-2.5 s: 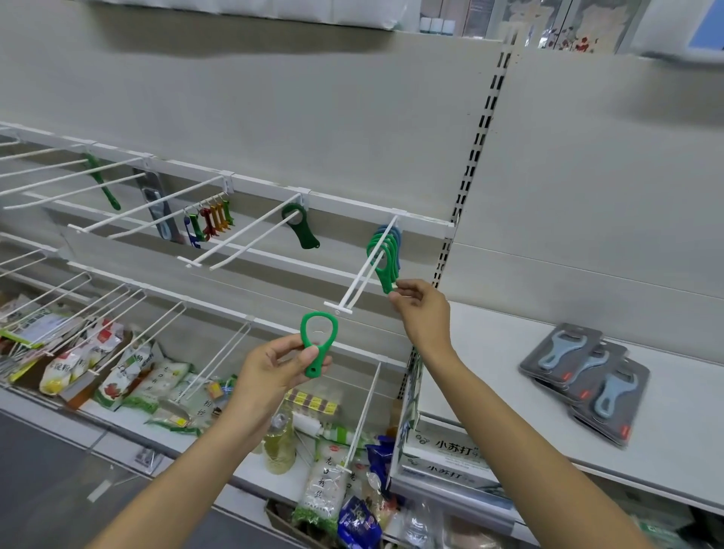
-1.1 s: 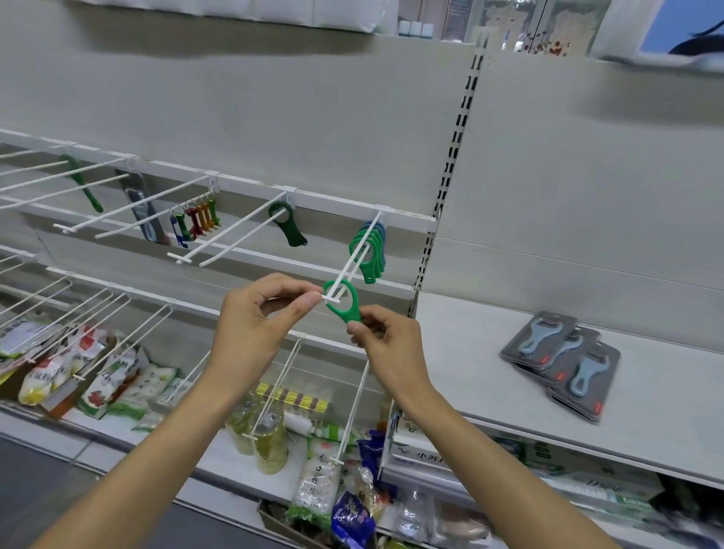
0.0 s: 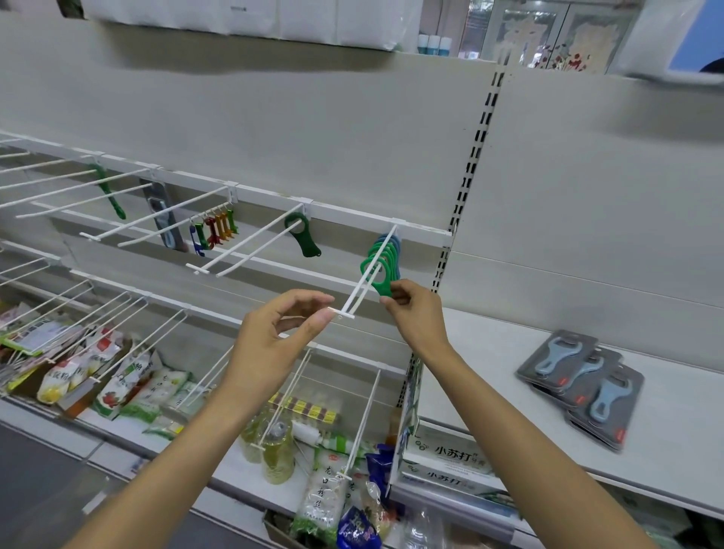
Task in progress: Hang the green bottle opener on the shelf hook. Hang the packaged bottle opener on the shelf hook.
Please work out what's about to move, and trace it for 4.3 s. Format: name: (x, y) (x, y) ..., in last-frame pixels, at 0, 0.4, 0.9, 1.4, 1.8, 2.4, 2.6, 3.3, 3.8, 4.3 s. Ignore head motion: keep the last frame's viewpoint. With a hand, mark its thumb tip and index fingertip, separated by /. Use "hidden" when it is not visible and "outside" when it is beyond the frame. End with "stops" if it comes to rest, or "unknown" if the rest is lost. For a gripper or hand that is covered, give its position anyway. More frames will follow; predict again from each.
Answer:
packaged blue bottle opener: (557, 358) (557, 358) (557, 358) (576, 358) (561, 363) (601, 359) (585, 346) (531, 363) (302, 483) outside
packaged blue bottle opener: (610, 402) (610, 402) (610, 402) (607, 400) (610, 387) (626, 381) (656, 368) (568, 350) (399, 436) (118, 480)
left hand: (327, 315)/(332, 302) (344, 360)/(350, 341) (501, 390)/(512, 372) (579, 369)/(557, 347) (563, 382)/(531, 353) (603, 386)/(574, 347) (586, 366)/(560, 328) (515, 386)/(524, 377) (285, 520)/(292, 506) outside
right hand: (384, 297)/(385, 286) (421, 340)/(422, 326) (573, 426)/(576, 405) (618, 397)/(640, 387) (621, 389)/(645, 366) (631, 384)/(659, 354) (666, 374)/(701, 348) (577, 367)/(585, 347) (400, 462)/(411, 429) (88, 522)/(101, 478)

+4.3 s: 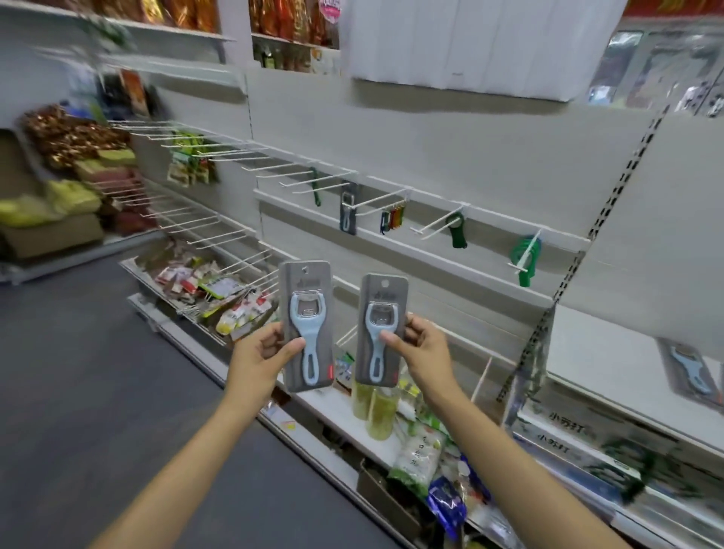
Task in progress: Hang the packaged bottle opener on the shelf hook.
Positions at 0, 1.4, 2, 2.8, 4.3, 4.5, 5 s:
packaged blue bottle opener: (308, 325) (243, 216) (257, 207) (258, 199) (271, 225) (276, 220) (284, 216)
packaged blue bottle opener: (381, 329) (288, 223) (290, 220) (332, 211) (346, 202) stops
left hand: (301, 341)/(304, 328) (237, 223)/(243, 213) (250, 215)/(256, 205) (251, 203)/(260, 197) (269, 235)/(276, 228) (269, 224)/(274, 216) (277, 184)/(280, 184)
right hand: (383, 335)/(385, 319) (285, 222)/(289, 215) (287, 222)/(291, 214) (330, 210)/(334, 209) (274, 223)/(278, 216) (282, 221)/(285, 216) (290, 216)/(294, 211)

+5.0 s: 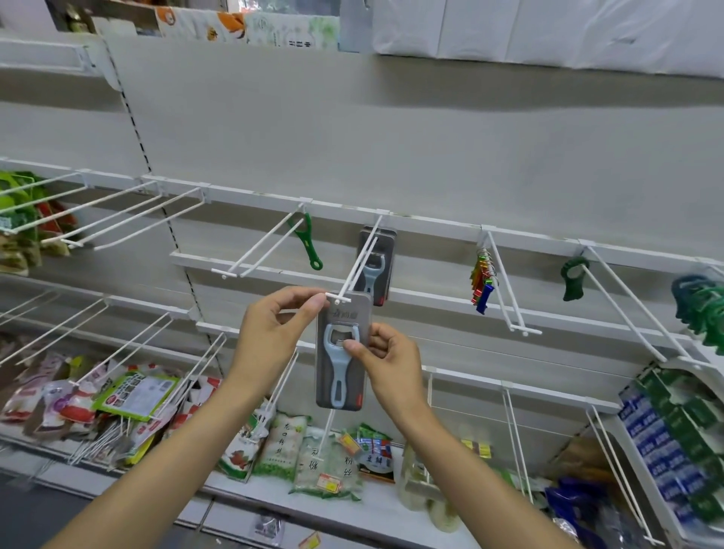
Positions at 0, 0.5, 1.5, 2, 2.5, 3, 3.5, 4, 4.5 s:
packaged blue bottle opener: (343, 351) (358, 309) (374, 283) (368, 280) stops
left hand: (320, 298)/(328, 295) (329, 297)/(333, 295) (321, 301)/(322, 282) (373, 367)/(378, 343) (608, 508)/(626, 474) outside outside outside outside
right hand: (347, 341)/(349, 328) (364, 302)/(365, 297) (374, 283)/(384, 275) (439, 373)/(441, 349) outside/(691, 503) outside outside outside outside

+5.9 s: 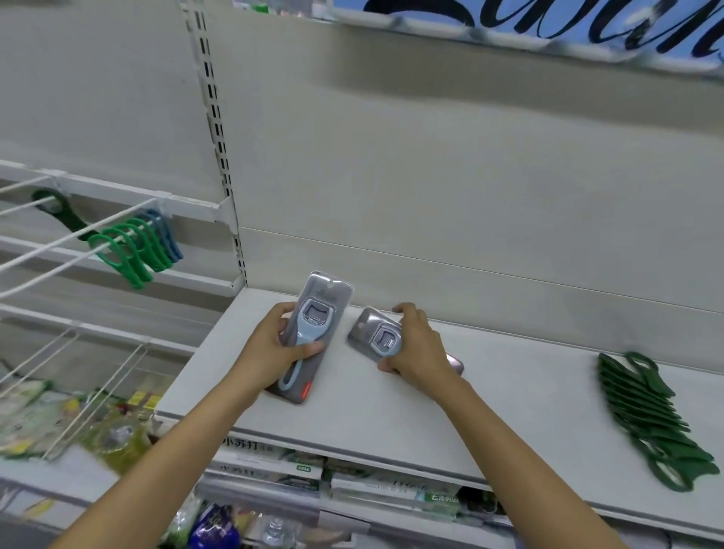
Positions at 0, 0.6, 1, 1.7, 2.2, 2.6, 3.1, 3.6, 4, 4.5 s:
packaged blue bottle opener: (310, 336) (215, 342) outside outside outside outside outside outside outside outside
packaged blue bottle opener: (398, 345) (284, 348) (13, 444) outside outside outside outside outside outside outside
left hand: (321, 341)/(305, 308) (201, 346)/(196, 331) outside outside outside outside outside outside outside outside
right hand: (380, 367)/(393, 314) (282, 334)/(284, 320) (56, 415)/(51, 386) outside outside outside outside outside outside outside

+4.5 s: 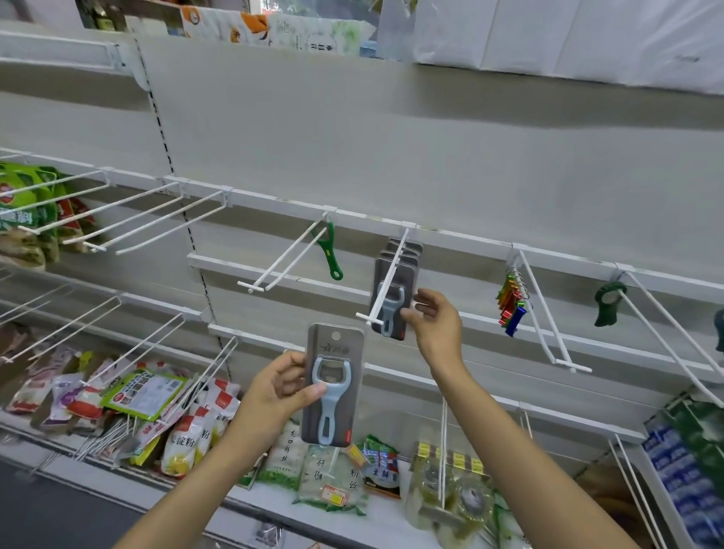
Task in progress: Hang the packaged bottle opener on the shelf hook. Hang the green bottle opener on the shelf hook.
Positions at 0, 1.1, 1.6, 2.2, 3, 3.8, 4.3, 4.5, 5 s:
packaged blue bottle opener: (333, 385) (369, 361) (382, 314) (387, 309) stops
left hand: (329, 389)/(320, 368) (357, 317)/(363, 311) (357, 317)/(364, 314) (354, 321)/(361, 313) (578, 507)/(595, 476) outside outside outside outside
right hand: (403, 310)/(415, 294) (382, 349)/(385, 341) (392, 306)/(398, 308) (390, 308)/(397, 298) outside/(669, 504) outside outside outside outside

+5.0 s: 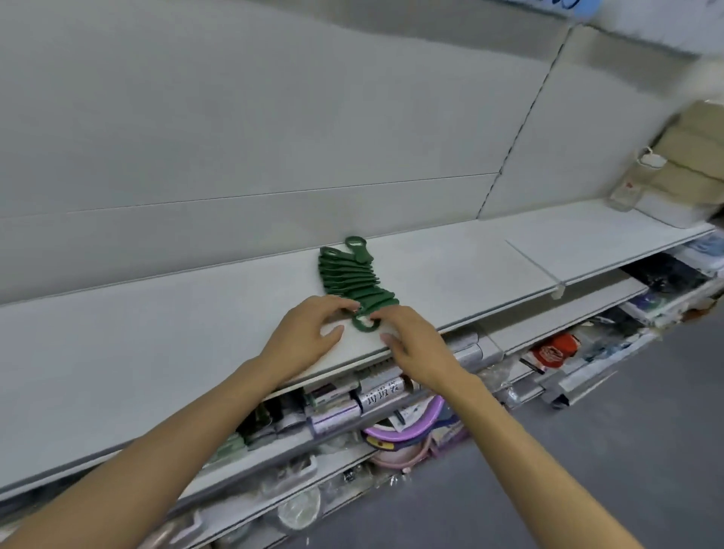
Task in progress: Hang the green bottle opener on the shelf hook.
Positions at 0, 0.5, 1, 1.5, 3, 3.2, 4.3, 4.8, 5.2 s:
dark green bottle opener: (373, 318) (366, 306) (364, 271) (249, 302) hidden hidden hidden outside outside
dark green bottle opener: hidden (362, 286) (330, 273) (225, 324) hidden hidden hidden hidden hidden
left hand: (341, 330)/(359, 305) (349, 287)/(354, 282) (303, 253)/(312, 263) (218, 320)/(191, 301) unknown
right hand: (385, 336)/(373, 316) (377, 300)/(372, 298) (371, 262)/(361, 262) (245, 324)/(246, 300) unknown

